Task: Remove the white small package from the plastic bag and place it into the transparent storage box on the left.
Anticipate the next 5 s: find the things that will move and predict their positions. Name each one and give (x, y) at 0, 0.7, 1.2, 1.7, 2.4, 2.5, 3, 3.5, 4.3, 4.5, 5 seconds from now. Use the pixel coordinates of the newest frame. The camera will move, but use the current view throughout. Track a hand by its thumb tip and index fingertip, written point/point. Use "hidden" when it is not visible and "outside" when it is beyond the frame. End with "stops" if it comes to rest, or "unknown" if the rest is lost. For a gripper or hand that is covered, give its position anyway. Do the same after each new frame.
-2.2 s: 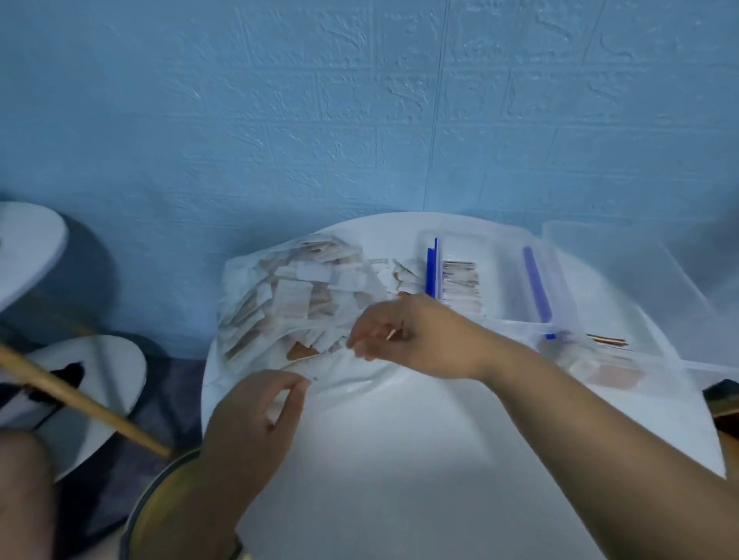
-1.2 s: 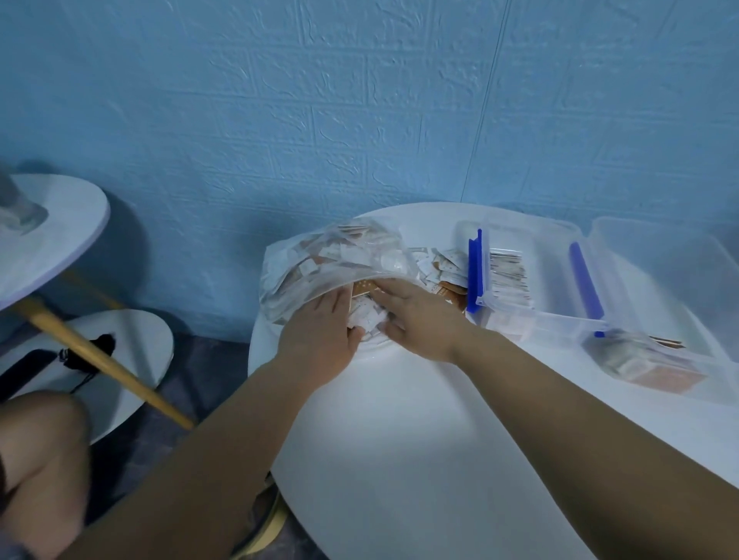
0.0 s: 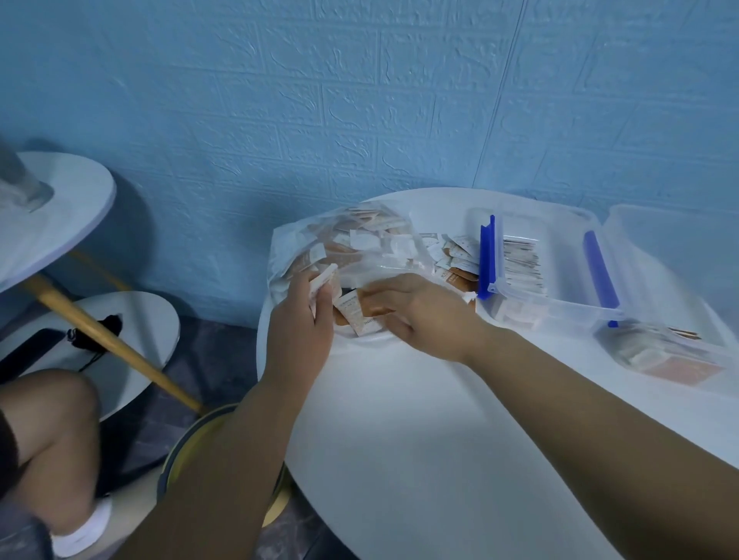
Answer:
stack of brown and white packets: (324, 284) (382, 320) (304, 301) (305, 305) (461, 367) (475, 378) (486, 399) (493, 413) (498, 401) (501, 400) (490, 396)
left hand: (322, 282)/(315, 267) (346, 307)/(353, 298) (306, 297)/(284, 285) (305, 301)/(285, 291) (436, 354)/(439, 341) (454, 362)/(461, 351) (490, 399)/(487, 370) (464, 369)/(488, 371) (506, 425)/(493, 374) (490, 405)/(486, 376) (483, 407)/(480, 358)
right hand: (377, 314)/(361, 301) (400, 318)/(389, 307) (367, 320)/(360, 301) (353, 323)/(347, 309) (507, 369)/(504, 346) (516, 382)/(516, 357) (513, 390)/(519, 383) (496, 402)/(492, 377) (510, 395)/(513, 385) (494, 404)/(520, 346) (496, 406)/(492, 359)

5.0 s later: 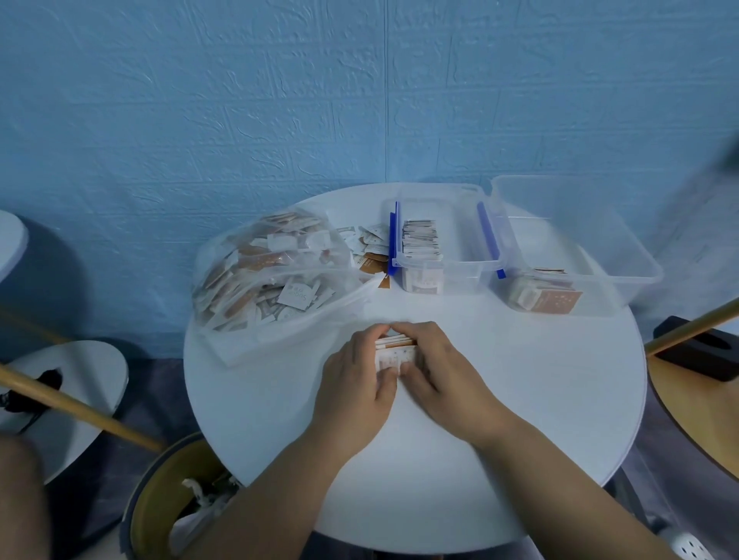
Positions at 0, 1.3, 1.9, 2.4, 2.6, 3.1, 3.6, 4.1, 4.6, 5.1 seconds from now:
stack of brown and white packets: (395, 352) (537, 249) (537, 265) (547, 253) hidden hidden hidden hidden hidden hidden
stack of small white packets: hidden hidden hidden hidden hidden hidden hidden hidden (260, 296) (285, 311)
left hand: (393, 365)/(387, 323) (537, 263)/(522, 257) (541, 261)/(521, 257) (463, 252)/(465, 256) (337, 292)/(343, 290) (265, 325)/(273, 330) (305, 300)/(309, 268) (279, 313)/(288, 309) (236, 291)/(248, 296) (270, 311)/(276, 289)
right hand: (402, 361)/(390, 320) (545, 250)/(526, 239) (534, 266)/(525, 264) (499, 209)/(482, 207) (385, 256)/(371, 259) (319, 293)/(304, 294) (320, 288)/(307, 258) (320, 287)/(303, 277) (315, 336)/(297, 308) (310, 332)/(304, 294)

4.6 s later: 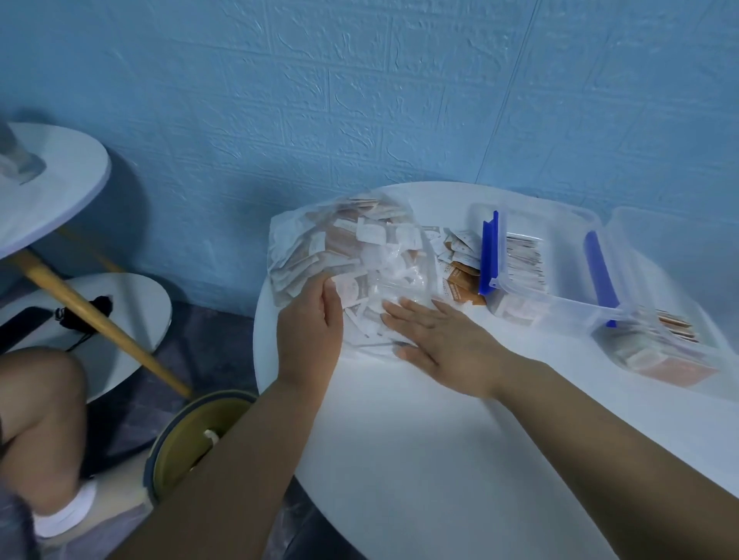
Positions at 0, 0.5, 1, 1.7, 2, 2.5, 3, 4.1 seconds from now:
stack of small white packets: (345, 289) (364, 309) (386, 318) (345, 309) (371, 310) (490, 373) (495, 385) (486, 375)
left hand: (323, 280)/(331, 285) (352, 307)/(361, 285) (367, 314)/(367, 302) (344, 305)/(335, 293) (360, 308)/(353, 281) (490, 384)/(497, 347) (492, 398)/(503, 360) (487, 384)/(476, 363)
right hand: (393, 344)/(376, 308) (386, 338)/(384, 294) (399, 308)/(393, 304) (391, 330)/(393, 330) (420, 305)/(408, 301) (525, 378)/(520, 371) (513, 393)/(511, 367) (500, 389)/(506, 337)

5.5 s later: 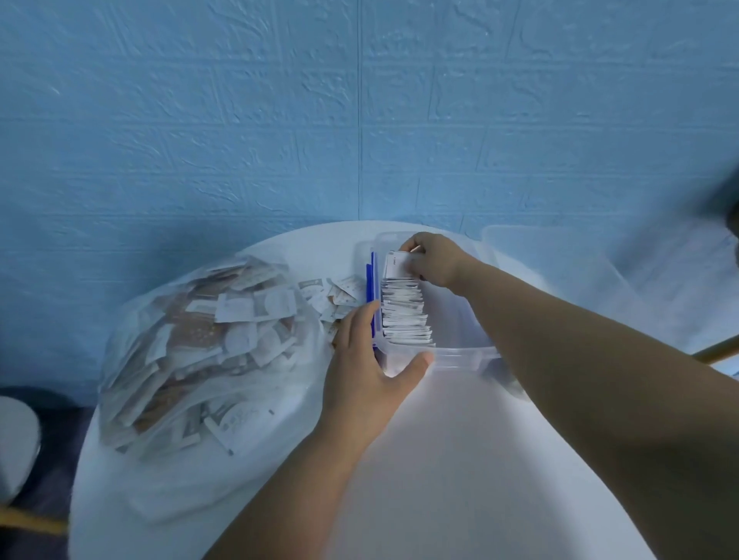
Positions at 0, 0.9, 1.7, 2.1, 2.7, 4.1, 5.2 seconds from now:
stack of small white packets: (401, 266) (398, 275) (388, 284) hidden hidden hidden hidden
stack of small white packets: hidden hidden hidden hidden (241, 417) (196, 389) (224, 423)
left hand: (432, 357)/(384, 298) (414, 350)/(385, 301) (203, 438)/(216, 404) (245, 423)/(250, 377) (245, 438)/(231, 385) (182, 384)/(185, 362) (195, 429)/(198, 390)
right hand: (412, 260)/(403, 257) (390, 267)/(391, 268) (276, 399)/(260, 362) (270, 392)/(260, 349) (281, 404)/(257, 398) (254, 424)/(242, 376) (231, 408)/(234, 404)

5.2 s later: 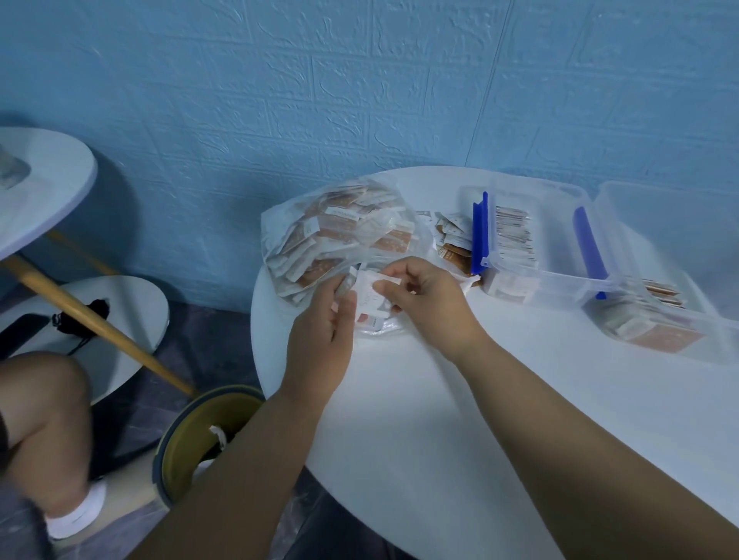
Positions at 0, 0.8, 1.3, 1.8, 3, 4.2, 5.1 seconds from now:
stack of small white packets: (367, 292) (350, 294) (442, 311) (512, 355) (504, 360) (508, 206) (509, 209)
left hand: (351, 289)/(348, 266) (339, 289)/(326, 263) (414, 305)/(431, 289) (508, 367)/(502, 330) (500, 359)/(493, 335) (558, 273)/(508, 216) (551, 274)/(504, 212)
right hand: (372, 283)/(379, 278) (378, 319)/(376, 307) (471, 298)/(466, 302) (523, 363)/(524, 329) (512, 371)/(510, 351) (518, 209)/(516, 199) (518, 202)/(515, 209)

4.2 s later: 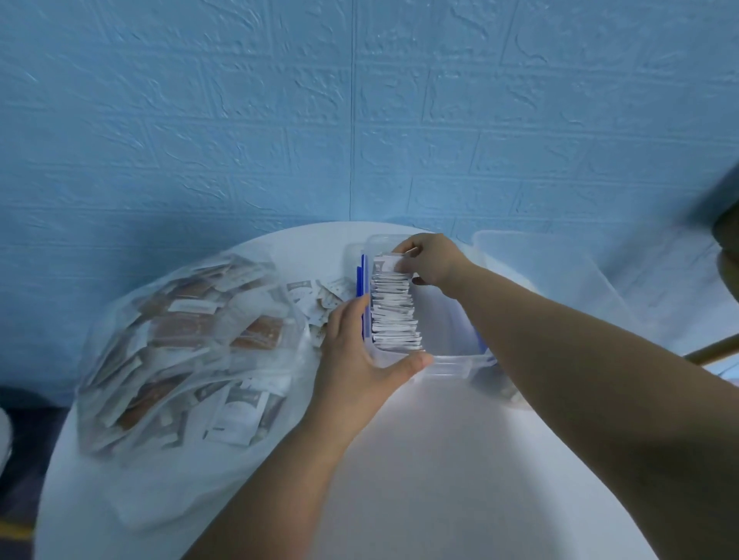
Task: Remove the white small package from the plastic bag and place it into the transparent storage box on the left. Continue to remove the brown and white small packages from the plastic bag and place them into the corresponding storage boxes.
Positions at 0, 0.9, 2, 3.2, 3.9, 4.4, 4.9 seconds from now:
clear plastic bag of packets: (191, 369) (191, 369) (191, 369) (240, 405) (222, 396) (233, 402) (237, 393)
left hand: (433, 361)/(380, 290) (430, 356)/(375, 287) (336, 323)/(337, 296) (138, 312)/(109, 306) (89, 253)/(90, 257) (118, 257)/(92, 296) (138, 299)/(137, 322)
right hand: (400, 268)/(396, 258) (399, 262)/(397, 269) (391, 239)/(384, 234) (241, 282)/(286, 267) (296, 237)/(299, 255) (300, 215)/(296, 230) (278, 226)/(290, 264)

